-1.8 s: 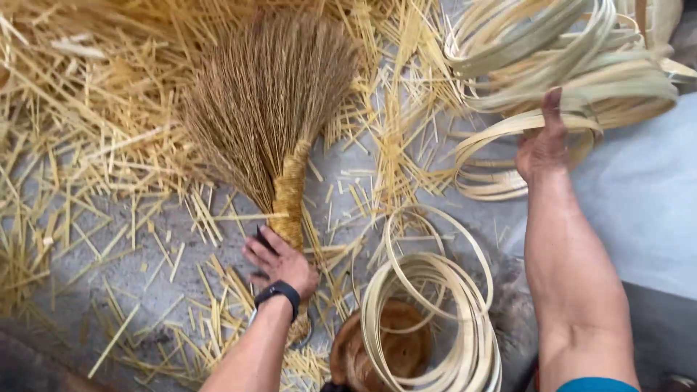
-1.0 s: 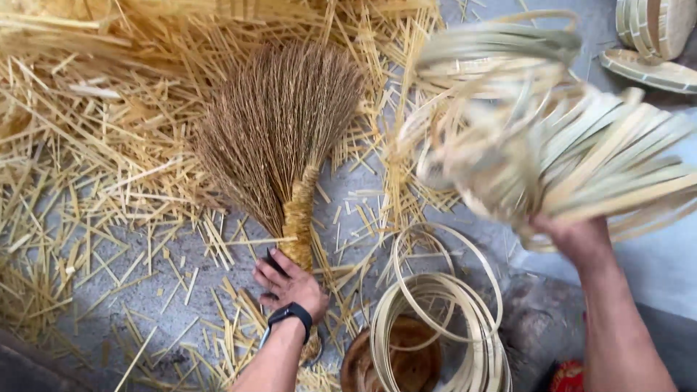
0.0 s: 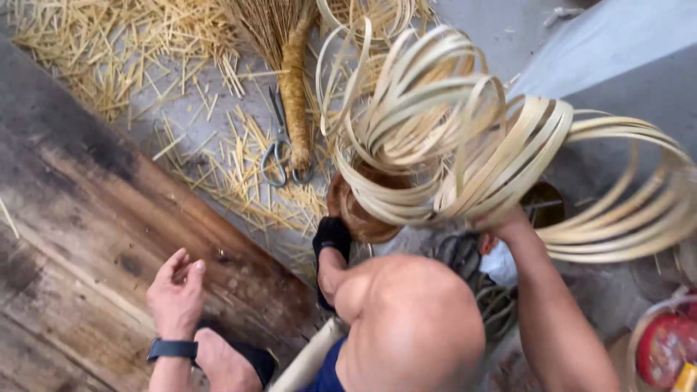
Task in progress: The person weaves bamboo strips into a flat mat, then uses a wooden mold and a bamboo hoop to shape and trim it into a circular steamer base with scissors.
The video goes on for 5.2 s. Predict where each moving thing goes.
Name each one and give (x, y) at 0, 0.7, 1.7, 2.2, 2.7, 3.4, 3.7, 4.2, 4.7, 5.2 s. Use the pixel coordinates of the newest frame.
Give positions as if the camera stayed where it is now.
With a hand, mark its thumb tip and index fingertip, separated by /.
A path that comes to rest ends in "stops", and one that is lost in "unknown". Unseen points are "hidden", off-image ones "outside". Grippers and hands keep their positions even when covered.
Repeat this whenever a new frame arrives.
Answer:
bundle of bamboo hoops: (485, 158) (441, 118) (396, 57) stops
round wooden mold: (368, 205) (367, 196) (174, 222) (177, 210) (181, 184) (181, 184) (181, 184) (181, 184) hidden hidden
woven bamboo mat: hidden hidden outside outside outside outside outside outside (43, 233) (134, 211)
left hand: (201, 262)/(187, 250) (393, 215)/(350, 179) (131, 244)/(156, 225) (152, 250)/(135, 249) outside outside outside outside (124, 292)/(126, 269) (148, 245)/(89, 243)
right hand: (470, 220)/(470, 214) (453, 178)/(457, 168) (278, 191)/(276, 186) unknown

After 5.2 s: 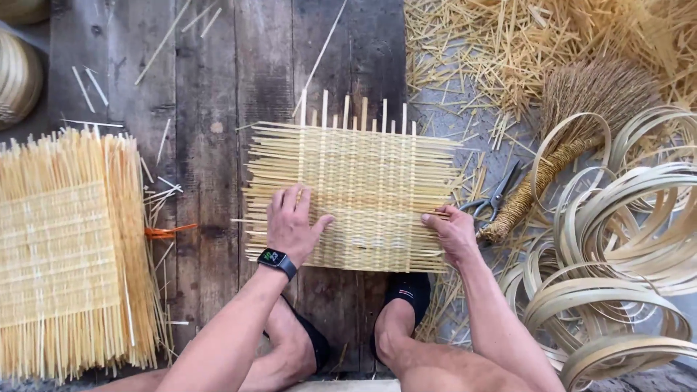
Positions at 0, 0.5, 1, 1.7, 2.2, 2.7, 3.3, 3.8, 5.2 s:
woven bamboo mat: (354, 196) (347, 190) (347, 185) (351, 180) stops
single bamboo hoop: hidden hidden hidden (566, 55) (482, 230) (504, 391) (418, 183) (407, 220) (348, 178)
left hand: (331, 218)/(305, 186) (332, 215)/(302, 185) (331, 212)/(307, 182) (382, 172)/(354, 149) (396, 183)/(421, 194) (421, 180)/(430, 269) (296, 166)/(329, 175) (304, 177)/(312, 201) (292, 169)/(288, 167)
right hand: (423, 218)/(426, 213) (388, 220)/(412, 198) (399, 215)/(420, 194) (600, 142)/(579, 141) (491, 207)/(510, 149) (451, 300)/(447, 287) (422, 301)/(431, 281) (520, 179)/(510, 221) (403, 182)/(408, 180)

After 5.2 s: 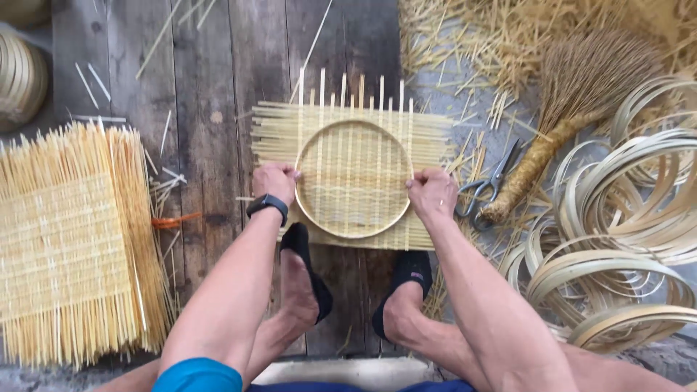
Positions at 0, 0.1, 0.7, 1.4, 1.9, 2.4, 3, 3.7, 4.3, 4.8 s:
woven bamboo mat: (352, 174) (352, 174) (352, 174) (366, 182) (361, 168) (356, 176) (355, 185) (342, 186) (352, 201) (358, 114)
single bamboo hoop: (354, 179) (356, 182) (359, 192) (366, 201) (362, 185) (356, 190) (354, 195) (348, 191) (354, 205) (365, 127)
left hand: (297, 172)/(293, 170) (299, 173)/(294, 171) (299, 180)/(295, 177) (369, 137)/(368, 133) (359, 127)/(362, 122) (357, 126)/(358, 120) (366, 127)/(351, 142) (356, 123)/(349, 127) (315, 138)/(313, 159) (382, 141)/(348, 115)
right hand: (410, 181)/(415, 178) (413, 184)/(419, 180) (415, 192)/(423, 187) (329, 260)/(335, 208) (332, 247)/(332, 202) (344, 212)/(338, 191) (379, 141)/(383, 141) (366, 126)/(375, 116) (355, 137)/(361, 136) (540, 199)/(531, 205)

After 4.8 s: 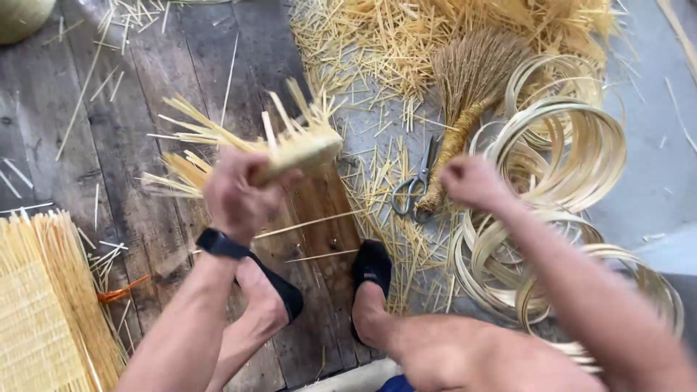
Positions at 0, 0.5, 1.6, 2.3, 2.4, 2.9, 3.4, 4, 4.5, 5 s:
round wooden mold: hidden (280, 207) (279, 225) (290, 231) (291, 224) (296, 227) (297, 224) (298, 226) (294, 224) (294, 230)
metal scissors: (419, 183) (419, 183) (355, 203) (345, 205) (348, 201) (359, 194) (353, 188) (346, 191) (352, 193) (340, 188)
woven bamboo mat: (267, 152) (281, 215) (278, 228) (287, 231) stops
single bamboo hoop: (278, 161) (281, 212) (278, 226) (290, 231) (291, 224) (297, 227) (297, 224) (298, 226) (294, 224) (294, 230)
left hand: (292, 168)/(258, 156) (261, 239)/(254, 224) (299, 240)/(261, 197) (312, 247)/(290, 199) (313, 243)/(291, 196) (301, 254)/(310, 203) (327, 238)/(286, 196) (307, 260)/(305, 202) (312, 246)/(283, 194) (301, 258)/(306, 201)
right hand: (445, 175)/(442, 181) (419, 203)/(431, 208) (340, 229)/(349, 227) (346, 221)/(368, 205) (356, 211)/(375, 205) (377, 196)/(384, 192) (363, 194)/(380, 185) (362, 191)/(376, 184) (368, 193)/(373, 188) (377, 186)/(375, 185)

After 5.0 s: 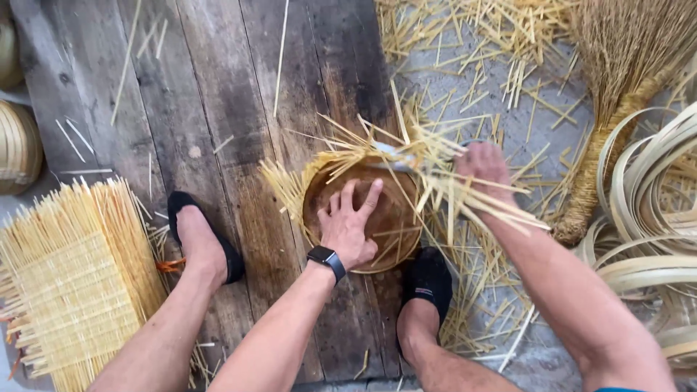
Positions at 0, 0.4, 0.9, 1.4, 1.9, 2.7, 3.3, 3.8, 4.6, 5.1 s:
round wooden mold: (362, 215) (359, 210) (365, 209) (368, 201) (367, 204) (376, 210) (381, 218) (381, 213) (379, 187) (364, 220)
metal scissors: (425, 163) (437, 167) (424, 161) (438, 161) (458, 164) (442, 172) (481, 167) stops
woven bamboo mat: (358, 211) (357, 206) (364, 205) (369, 201) (368, 203) (377, 210) (382, 217) (381, 213) (379, 188) (363, 222)
single bamboo hoop: (362, 215) (359, 209) (366, 208) (369, 201) (368, 203) (377, 210) (382, 217) (381, 213) (379, 188) (363, 222)
left hand: (365, 246)/(380, 182) (373, 237)/(379, 182) (391, 240)/(397, 199) (393, 232)/(388, 180) (388, 241)/(390, 173) (366, 249)/(411, 208) (380, 154)/(373, 155) (326, 178)/(322, 182) (348, 232)/(357, 230) (325, 248)/(316, 227)
right hand: (475, 165)/(473, 163) (470, 164)/(472, 162) (450, 185)/(457, 145) (468, 164)/(474, 162) (465, 176)/(492, 180) (456, 186)/(476, 174) (425, 192)/(431, 184) (437, 216)/(437, 216) (426, 219)/(421, 219) (366, 263)/(391, 184)

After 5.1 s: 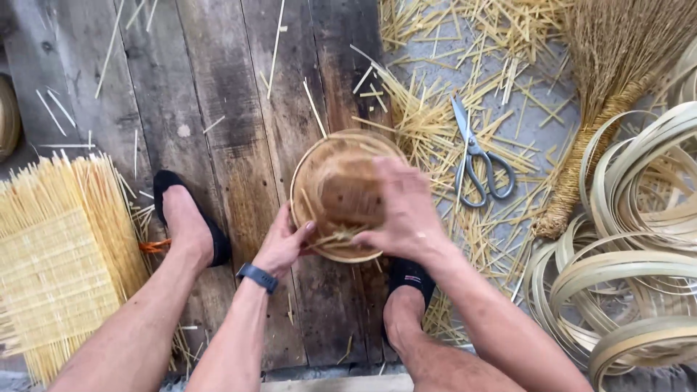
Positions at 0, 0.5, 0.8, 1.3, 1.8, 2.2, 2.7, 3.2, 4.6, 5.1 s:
round wooden mold: (351, 196) (340, 211) (344, 226) (434, 200) (383, 207) (349, 180) (339, 193) hidden hidden hidden
woven bamboo mat: (351, 196) (340, 211) (350, 225) (296, 175) hidden hidden hidden hidden hidden hidden
single bamboo hoop: (351, 196) (340, 211) (350, 225) (296, 175) hidden hidden hidden hidden hidden hidden
woven bamboo mat: (54, 267) (54, 267) (54, 267) (54, 267) (54, 267) (54, 267) (18, 280) (329, 193) (340, 183) (358, 180)
left hand: (312, 220)/(303, 200) (272, 194)/(288, 195) (281, 203)/(299, 206) (288, 225)/(288, 217) (334, 187)/(362, 193) (158, 177)/(130, 163) (78, 256)/(66, 263) (339, 265)/(352, 241) (349, 245)/(365, 194) (362, 251)/(378, 194)
right hand: (353, 233)/(382, 154) (317, 246)/(317, 195) (333, 251)/(333, 199) (433, 218)/(452, 156) (427, 189)/(403, 184) (400, 191)/(392, 183) (452, 176)/(448, 172) (430, 185)/(421, 183) (393, 209)/(419, 175) (670, 168)/outside

